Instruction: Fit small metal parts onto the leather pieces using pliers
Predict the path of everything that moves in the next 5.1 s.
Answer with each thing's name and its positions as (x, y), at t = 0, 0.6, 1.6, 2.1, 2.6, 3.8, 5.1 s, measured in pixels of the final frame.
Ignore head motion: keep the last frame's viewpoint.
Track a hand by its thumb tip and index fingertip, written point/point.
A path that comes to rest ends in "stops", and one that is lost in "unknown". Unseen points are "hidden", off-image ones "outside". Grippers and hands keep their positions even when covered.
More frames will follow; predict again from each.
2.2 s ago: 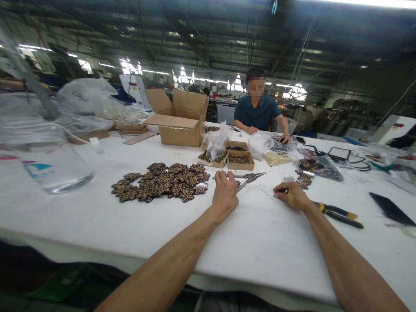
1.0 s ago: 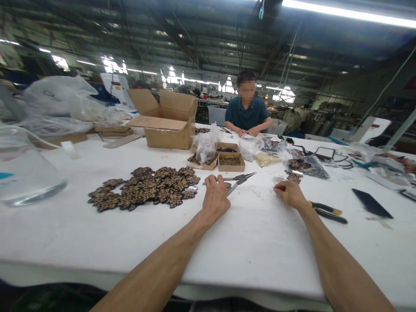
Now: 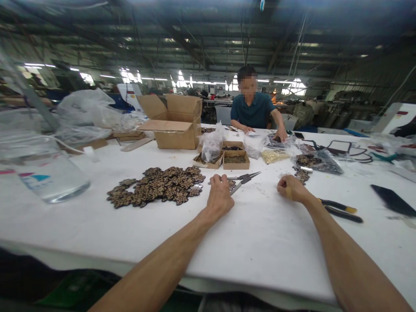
grey metal needle-nose pliers: (244, 179) (244, 176) (247, 181) (252, 186) (252, 185) (252, 183) (253, 190)
left hand: (226, 198)/(229, 182) (225, 197)/(228, 181) (227, 199)/(232, 185) (232, 207)/(236, 176) (232, 207)/(234, 174) (232, 205)/(237, 180) (236, 208)/(237, 193)
right hand: (282, 191)/(281, 192) (281, 193)/(281, 193) (274, 180)/(274, 178) (276, 177)/(276, 174) (275, 178)/(275, 176) (273, 179)/(272, 175) (273, 186)/(271, 181)

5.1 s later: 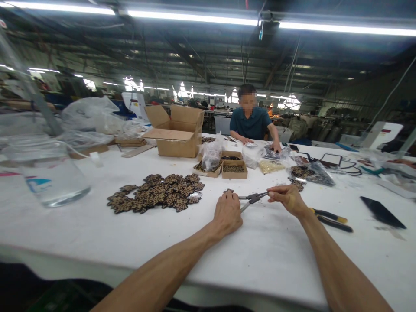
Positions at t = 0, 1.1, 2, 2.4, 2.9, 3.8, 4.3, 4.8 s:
grey metal needle-nose pliers: (252, 198) (253, 197) (243, 189) (242, 189) (244, 190) (250, 194) stops
left hand: (236, 215)/(237, 201) (232, 213)/(236, 197) (231, 209)/(234, 198) (230, 209)/(233, 198) (231, 210)/(234, 199) (234, 215)/(240, 193) (234, 215)/(242, 192) (235, 217)/(243, 189)
right hand: (271, 195)/(269, 190) (271, 194)/(269, 190) (271, 198)/(269, 195) (274, 200)/(271, 199) (276, 203)/(275, 204) (272, 188)/(272, 190) stops

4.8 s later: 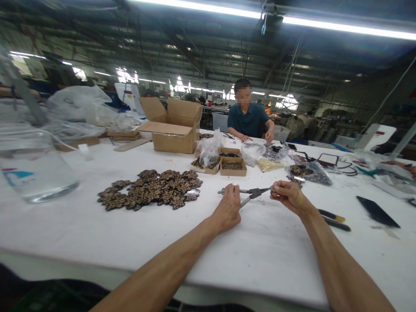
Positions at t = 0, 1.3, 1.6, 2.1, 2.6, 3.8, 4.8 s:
left hand: (235, 215)/(243, 187) (231, 206)/(239, 192) (232, 207)/(239, 192) (231, 211)/(240, 194) (231, 212)/(240, 195) stops

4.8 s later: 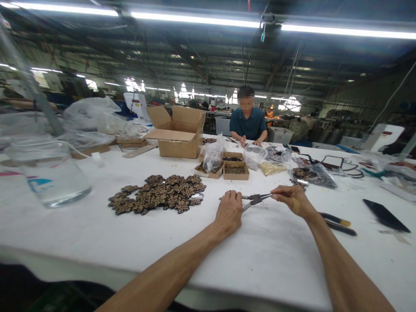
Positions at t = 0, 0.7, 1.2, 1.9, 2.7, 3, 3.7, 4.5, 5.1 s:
grey metal needle-nose pliers: (254, 199) (243, 190) (243, 189) (244, 190) (245, 190) (246, 190) (251, 195) stops
left hand: (234, 215)/(241, 201) (228, 211)/(233, 196) (229, 209)/(233, 194) (229, 210)/(233, 195) (229, 210)/(234, 195) (230, 210)/(235, 196) (234, 215)/(241, 199) (236, 216)/(245, 193) (236, 216)/(245, 194)
right hand: (274, 197)/(272, 196) (273, 204)/(269, 200) (276, 202)/(270, 196) (272, 196)/(268, 195) (279, 204)/(278, 205) (279, 205)/(279, 206) (273, 191)/(273, 189) stops

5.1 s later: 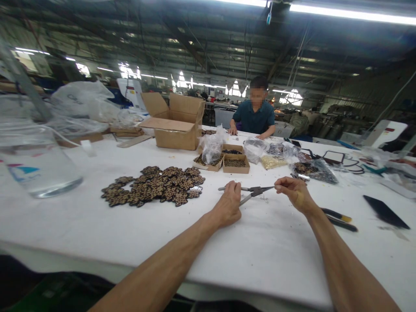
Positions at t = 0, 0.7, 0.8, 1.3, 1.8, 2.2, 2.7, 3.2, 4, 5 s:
grey metal needle-nose pliers: (255, 191) (258, 194) (257, 194) (255, 191) (253, 190) (253, 190) (253, 191) (254, 192) (253, 192) (248, 195)
left hand: (236, 210)/(246, 188) (235, 212)/(250, 188) (235, 211)/(249, 188) (234, 210)/(246, 187) (233, 205)/(242, 189) (233, 205)/(241, 189) (233, 205)/(240, 191) (233, 205)/(240, 193) (233, 205)/(240, 193) (231, 210)/(237, 195)
right hand: (277, 188)/(276, 185) (283, 193)/(279, 191) (283, 192)/(278, 190) (278, 189)/(274, 184) (276, 188)/(273, 185) (275, 187)/(273, 186) (276, 188)/(273, 187) (276, 189)/(273, 188) (275, 190)/(272, 189) (271, 196)/(270, 197)

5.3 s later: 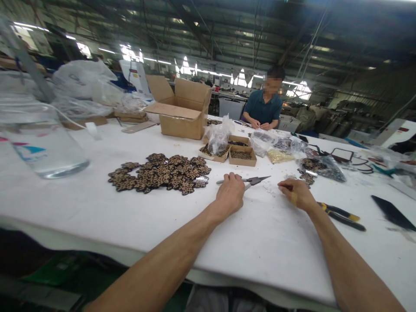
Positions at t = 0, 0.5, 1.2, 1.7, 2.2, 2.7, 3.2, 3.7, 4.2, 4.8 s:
grey metal needle-nose pliers: (253, 181) (252, 179) (253, 182) (257, 181) (261, 182) stops
left hand: (235, 197)/(240, 183) (235, 196)/(239, 182) (236, 198)/(240, 183) (237, 200)/(244, 184) (238, 200)/(247, 185) (240, 201)/(249, 186) (241, 203)/(250, 187) (240, 201)/(249, 187) (240, 200)/(250, 184) (239, 196)/(246, 183)
right hand: (281, 189)/(278, 187) (285, 188)/(282, 187) (283, 189)/(282, 190) (284, 178)/(284, 180) (284, 178)/(283, 179) (287, 181)/(284, 179) (288, 181)/(285, 181) (287, 182)/(284, 177) stops

